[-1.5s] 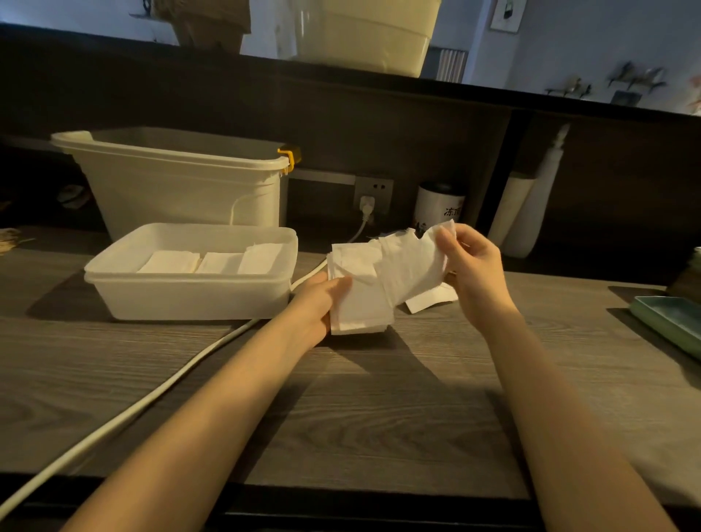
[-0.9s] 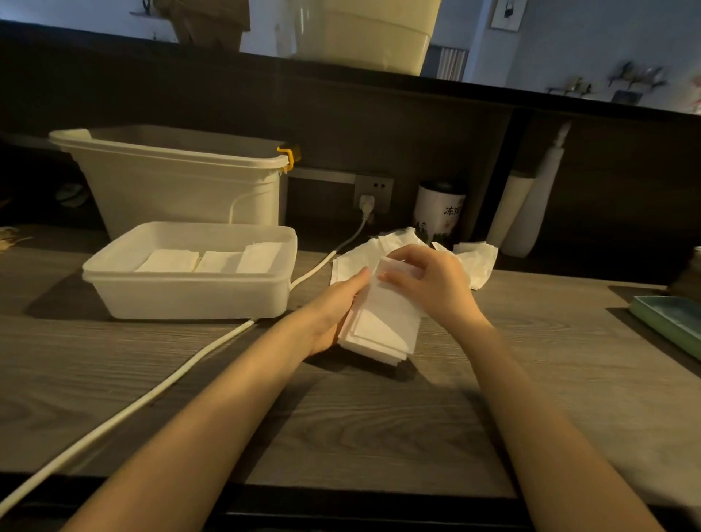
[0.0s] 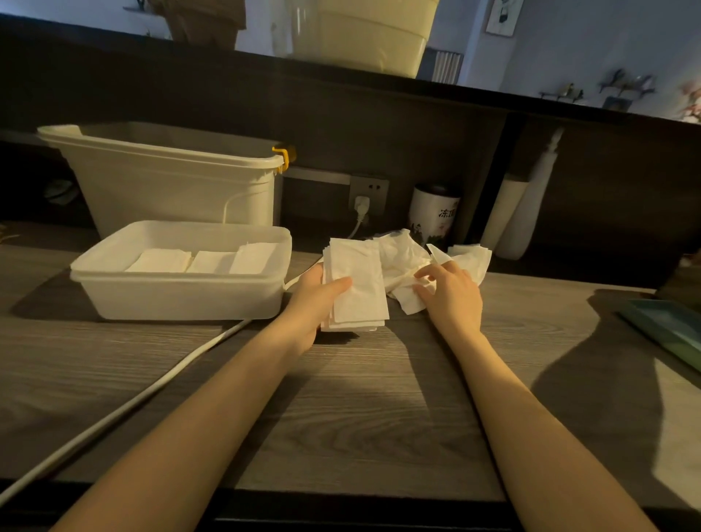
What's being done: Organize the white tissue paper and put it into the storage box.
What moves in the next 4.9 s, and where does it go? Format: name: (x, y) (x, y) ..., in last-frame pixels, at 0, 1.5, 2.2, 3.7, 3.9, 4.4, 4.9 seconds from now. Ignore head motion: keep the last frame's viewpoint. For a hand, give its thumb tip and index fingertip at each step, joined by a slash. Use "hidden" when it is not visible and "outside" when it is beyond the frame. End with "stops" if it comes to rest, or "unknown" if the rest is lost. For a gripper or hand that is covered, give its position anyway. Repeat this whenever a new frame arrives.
stack of white tissues: (355, 285) (364, 329) (363, 293) (359, 292) (371, 285) (377, 273) (365, 274)
white tissue sheet: (414, 292) (389, 307) hidden hidden hidden hidden hidden
left hand: (349, 275)/(340, 262) (365, 281)/(374, 287) (357, 272)/(351, 268) (370, 277)/(347, 258) (377, 275)/(368, 264) (378, 261)/(367, 254) (366, 262)/(356, 258)
right hand: (417, 281)/(420, 272) (384, 254)/(385, 249) (382, 248)/(390, 242) (372, 266)/(385, 232) (381, 256)/(401, 230) (436, 280)/(428, 262) (430, 298)/(420, 286)

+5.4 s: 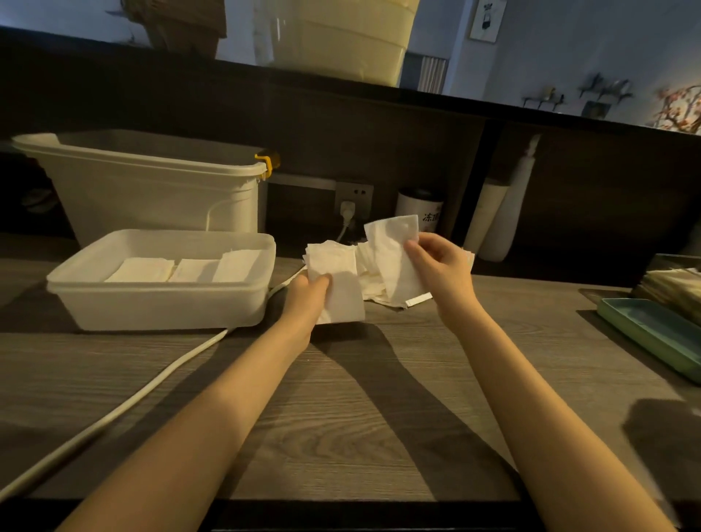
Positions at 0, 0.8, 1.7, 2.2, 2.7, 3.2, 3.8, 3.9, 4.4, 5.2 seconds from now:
stack of white tissues: (336, 283) (347, 282) (340, 276) (327, 278) (352, 327) (355, 294) stops
white tissue sheet: (395, 258) (351, 281) hidden hidden hidden hidden hidden hidden hidden hidden
white tissue sheet: hidden hidden (382, 265) (378, 249) (372, 304) (363, 289) stops
left hand: (327, 272)/(321, 271) (345, 281)/(331, 268) (335, 275)/(322, 264) (325, 276)/(314, 268) (352, 292)/(354, 295) (356, 282)/(346, 273) (354, 278)/(341, 273) (347, 276)/(341, 278) (343, 281)/(338, 276) (339, 281)/(337, 279)
right hand: (406, 240)/(400, 238) (386, 265)/(384, 258) (387, 253)/(388, 249) (410, 231)/(398, 238) (377, 259)/(372, 265) (387, 251)/(395, 245) (369, 267)/(385, 252) (374, 263)/(381, 256) (371, 257)/(376, 247) (378, 259)/(377, 255)

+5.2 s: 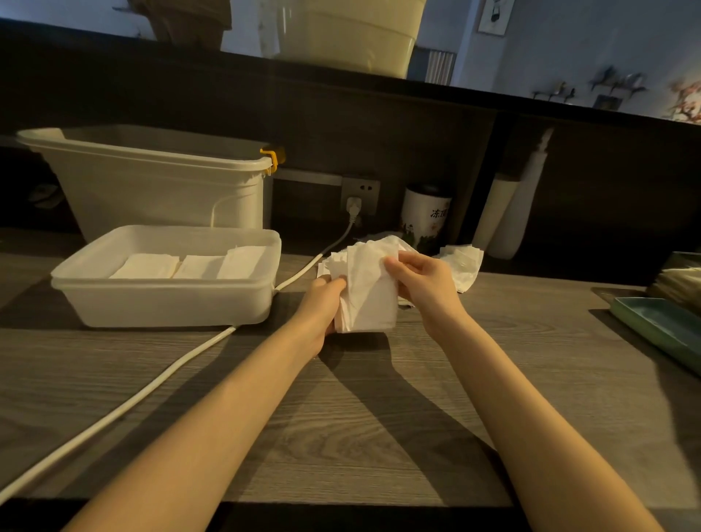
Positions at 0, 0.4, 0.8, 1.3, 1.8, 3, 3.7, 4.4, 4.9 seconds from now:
stack of white tissues: (365, 290) (371, 289) (373, 298) (347, 274) (345, 275) (335, 275) (346, 282) (353, 283) (350, 276)
white tissue sheet: hidden hidden hidden (390, 264) (391, 267) (387, 272) (389, 259) (353, 280) hidden
left hand: (345, 277)/(344, 276) (344, 264)/(357, 268) (376, 293)/(360, 277) (347, 265)/(330, 261) (343, 266)/(329, 262) (330, 267)/(315, 265) (332, 271)/(334, 275) (348, 281)/(329, 269) (360, 291)/(333, 268)
right hand: (386, 256)/(384, 251) (391, 250)/(385, 264) (388, 258)/(385, 265) (392, 262)/(405, 245) (402, 247)/(403, 244) (387, 290)/(394, 250) (386, 233)/(381, 234) (355, 269)/(377, 249) (364, 264)/(386, 245)

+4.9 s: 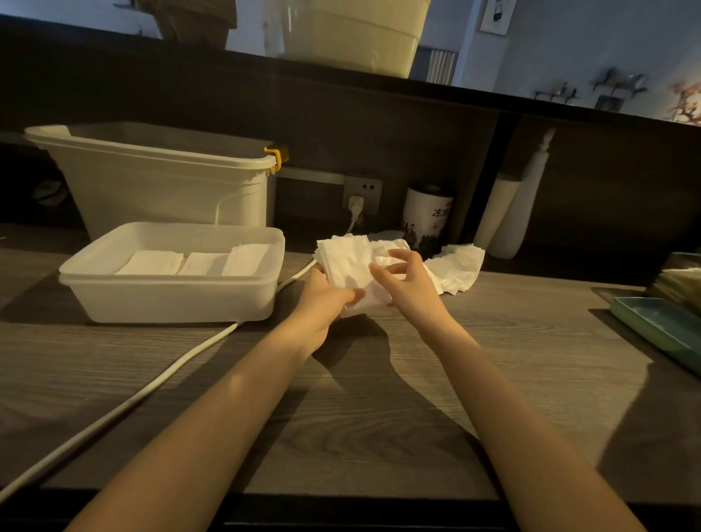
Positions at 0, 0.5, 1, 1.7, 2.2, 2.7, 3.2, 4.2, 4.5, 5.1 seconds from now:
stack of white tissues: (353, 274) (368, 268) (371, 283) (363, 303) (264, 242) (185, 235) (195, 253) (196, 259) stops
left hand: (362, 289)/(336, 266) (357, 269)/(330, 249) (371, 295)/(348, 249) (385, 283)/(378, 271) (266, 198)/(277, 211) (185, 220)/(180, 228) (198, 261)/(188, 259) (251, 227)/(252, 217) (305, 191)/(308, 190) (326, 246)/(329, 246)
right hand: (367, 262)/(389, 244) (385, 269)/(401, 238) (370, 299)/(389, 251) (372, 253)/(371, 243) (281, 180)/(281, 179) (272, 219)/(267, 218) (268, 223)/(264, 222) (283, 220)/(275, 221) (343, 225)/(337, 226) (351, 291)/(349, 279)

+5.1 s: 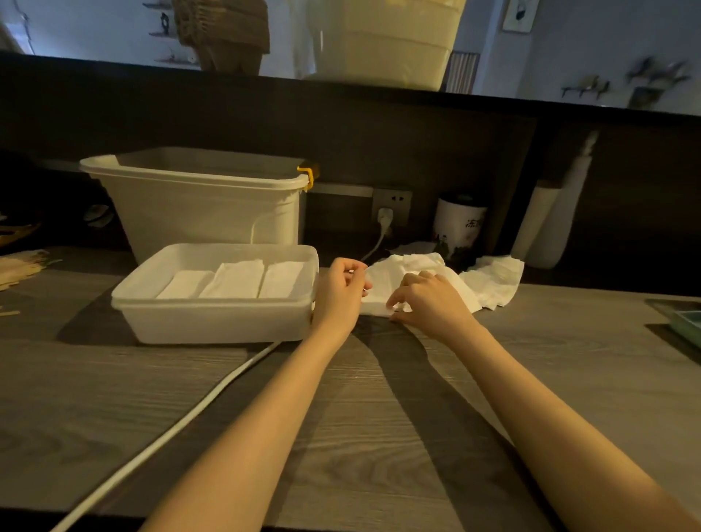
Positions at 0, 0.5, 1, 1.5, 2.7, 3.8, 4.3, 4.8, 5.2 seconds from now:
thin stack of white tissues: (379, 296) (394, 276) (372, 292) (370, 294) (364, 291) (402, 340) (414, 338) (409, 306) (369, 282)
white tissue sheet: hidden hidden hidden (413, 282) (410, 310) (424, 338) (426, 337) hidden hidden
left hand: (361, 263)/(363, 263) (392, 288)/(376, 262) (368, 272)/(364, 275) (368, 289)/(363, 280) (361, 282)/(357, 279) (413, 284)/(429, 303) (436, 322)/(435, 307) (417, 292)/(402, 272) (369, 273)/(362, 269)
right hand: (386, 308)/(383, 295) (404, 288)/(403, 282) (426, 281)/(421, 276) (414, 295)/(410, 280) (412, 327)/(412, 317) (423, 280)/(419, 283) (422, 279)/(415, 278) (434, 267)/(434, 267) (430, 298)/(428, 284)

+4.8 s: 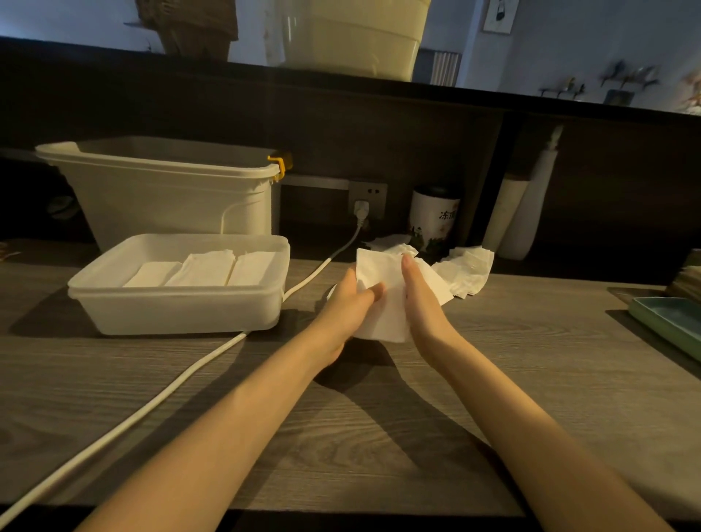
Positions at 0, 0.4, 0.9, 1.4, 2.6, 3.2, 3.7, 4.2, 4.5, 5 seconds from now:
thin stack of white tissues: (382, 296) (342, 273) (336, 274) (335, 274) (378, 311) (384, 333) (386, 307) (365, 286) (339, 270) (339, 276)
white tissue sheet: hidden (385, 303) (376, 296) (380, 293) (386, 282) (410, 285) (389, 302) hidden hidden hidden
left hand: (385, 279)/(372, 261) (339, 262)/(333, 258) (329, 261)/(324, 260) (329, 261)/(324, 260) (362, 264)/(383, 270) (382, 288)/(397, 293) (370, 268)/(393, 276) (364, 280)/(359, 273) (336, 265)/(327, 251) (334, 269)/(327, 257)
right hand: (402, 255)/(404, 256) (400, 286)/(399, 273) (371, 314)/(365, 295) (369, 309)/(368, 300) (403, 259)/(402, 251) (428, 249)/(419, 248) (397, 261)/(396, 256) (410, 265)/(409, 252) (393, 315)/(389, 295) (393, 301)/(394, 298)

